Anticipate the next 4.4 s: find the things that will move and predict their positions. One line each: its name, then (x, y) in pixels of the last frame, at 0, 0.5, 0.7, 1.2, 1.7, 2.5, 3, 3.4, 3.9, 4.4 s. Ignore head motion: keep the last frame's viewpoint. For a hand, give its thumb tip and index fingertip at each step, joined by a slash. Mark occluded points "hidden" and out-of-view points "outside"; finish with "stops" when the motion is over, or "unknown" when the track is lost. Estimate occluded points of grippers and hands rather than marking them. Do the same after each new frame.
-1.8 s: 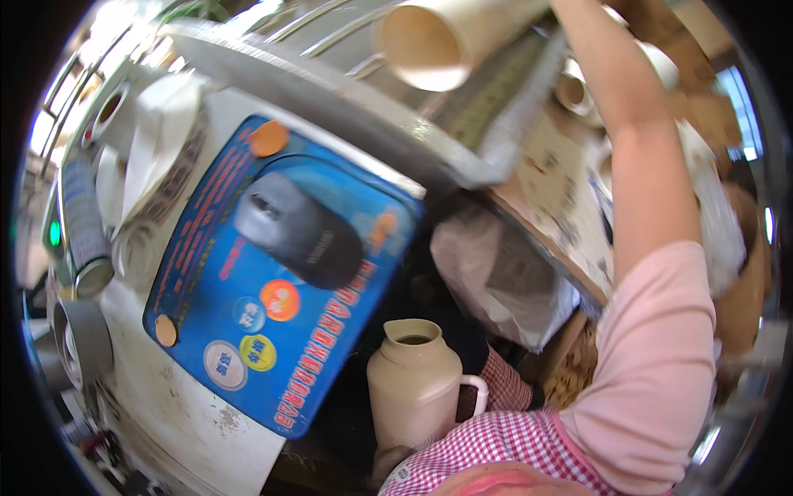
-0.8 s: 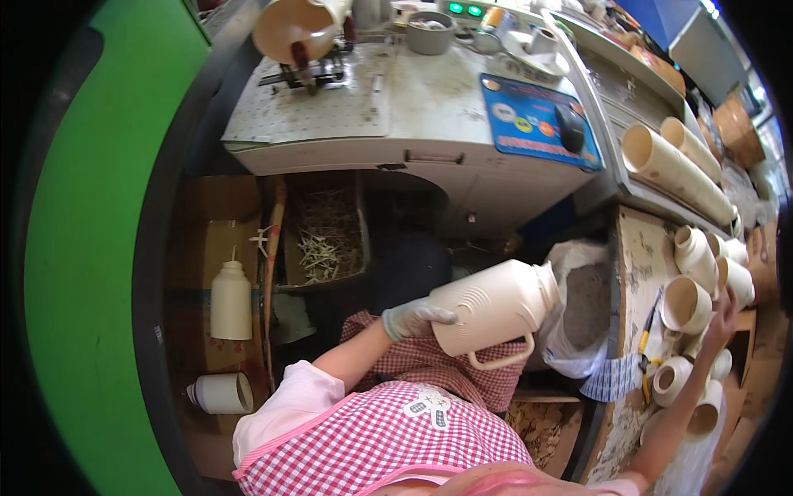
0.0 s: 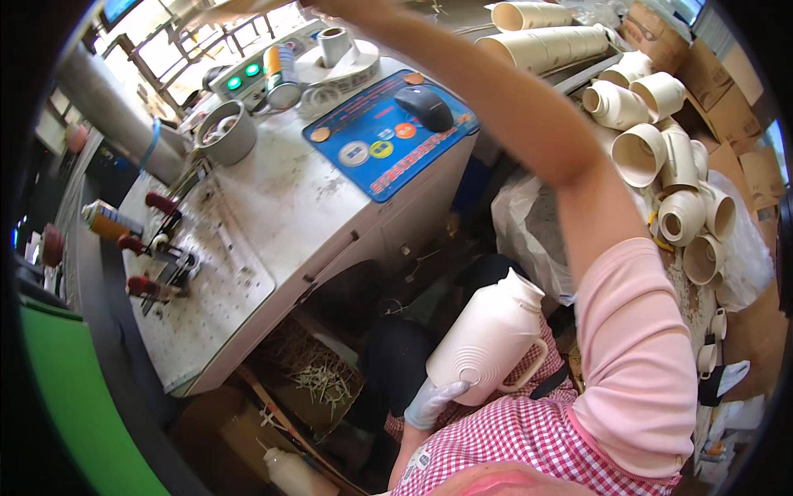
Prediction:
cream plastic jug shell: (486, 341) (494, 315) (492, 298) (481, 285) (483, 309) (461, 346) (465, 345) (466, 342) (473, 346) (481, 346)
cream plastic jug shell: (235, 9) (484, 18) (484, 21) (485, 28) hidden hidden hidden hidden hidden hidden
left hand: (465, 383)/(469, 352) (467, 346)/(470, 328) (462, 321)/(463, 310) (449, 298)/(451, 295) (441, 337)/(437, 320) (462, 392)/(435, 373) (459, 392)/(452, 375) (447, 386)/(445, 367) (480, 382)/(469, 362) (495, 381)/(483, 363)
right hand: outside (496, 3)/(499, 7) (491, 6)/(493, 5) (479, 12)/(480, 7) (497, 75)/(495, 80) (592, 287)/(590, 286) (578, 356)/(582, 344) (590, 344)/(590, 341) (509, 370)/(509, 361) (510, 372)/(513, 367)

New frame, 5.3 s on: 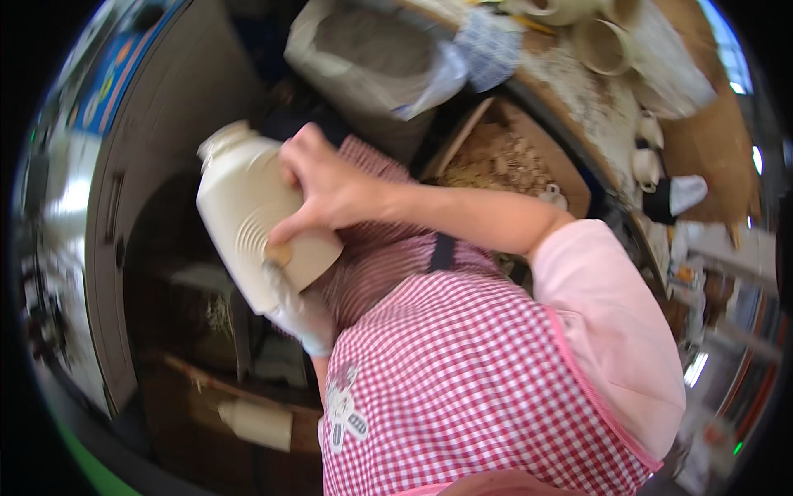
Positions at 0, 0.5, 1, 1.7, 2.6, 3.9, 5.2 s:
cream plastic jug shell: (263, 213) (271, 210) (247, 215) (251, 217) (252, 242) (296, 235) hidden
small tan round disc: (279, 253) (262, 243) (256, 242) (259, 245) (259, 235) (273, 259) hidden
yellow and black utility knife: outside outside (418, 98) (289, 236) hidden hidden outside
left hand: (287, 273)/(261, 252) (273, 260)/(259, 235) (263, 258)/(252, 232) (258, 255)/(251, 236) (268, 261)/(256, 232) (266, 267)/(261, 239) unknown
right hand: (281, 248)/(296, 181) outside (385, 61)/(359, 75) (324, 244)/(282, 225) (311, 237)/(264, 235) (395, 3)/outside (247, 154)/(244, 157)

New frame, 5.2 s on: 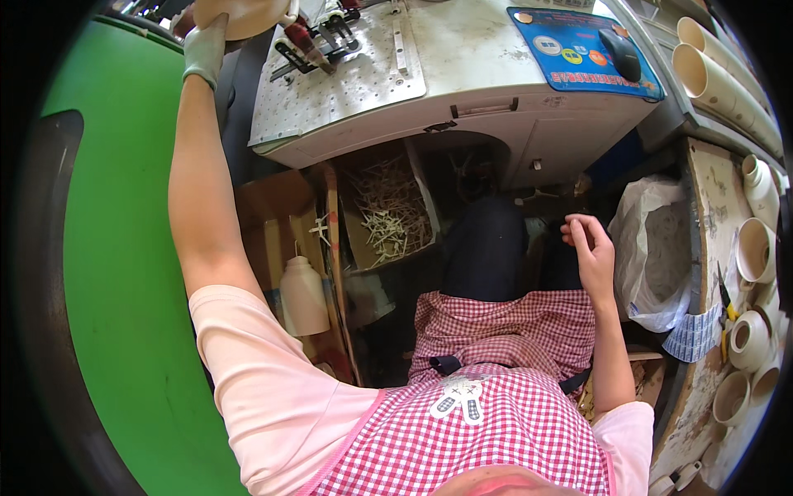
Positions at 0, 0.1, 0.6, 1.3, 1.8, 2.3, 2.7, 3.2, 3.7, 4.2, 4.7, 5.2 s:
cream plastic jug shell: (242, 12) (261, 10) hidden hidden (286, 3) stops
cream plastic jug shell: (304, 298) (304, 298) (304, 298) (322, 290) (501, 417) (592, 356) (577, 345) (510, 350) (469, 311) (464, 323) (397, 254) (370, 207)
yellow and black utility knife: (725, 295) (725, 295) (725, 295) (725, 295) (725, 295) (725, 295) (727, 285) (604, 311) (558, 349) (525, 371) (655, 332) (721, 296)
left hand: (224, 14)/(222, 18) (240, 10)/(236, 14) (258, 28)/(266, 27) (320, 243)/(305, 243) (393, 317)/(405, 284) (533, 272)/(539, 273) (533, 272)/(535, 267) (491, 373)/(498, 347) (505, 362)/(512, 345) (495, 372)/(502, 360) (329, 227)/(288, 207) (313, 216)/(268, 207)
right hand: (576, 223)/(569, 219) (580, 231)/(573, 227) (580, 232)/(574, 227) (613, 277)/(605, 270) (521, 318)/(515, 284) (652, 326)/(648, 319) (731, 285)/(735, 267) (609, 351)/(600, 339) (534, 338)/(542, 336) (500, 368)/(511, 387) (718, 265)/(730, 260) (641, 214)/(642, 224)

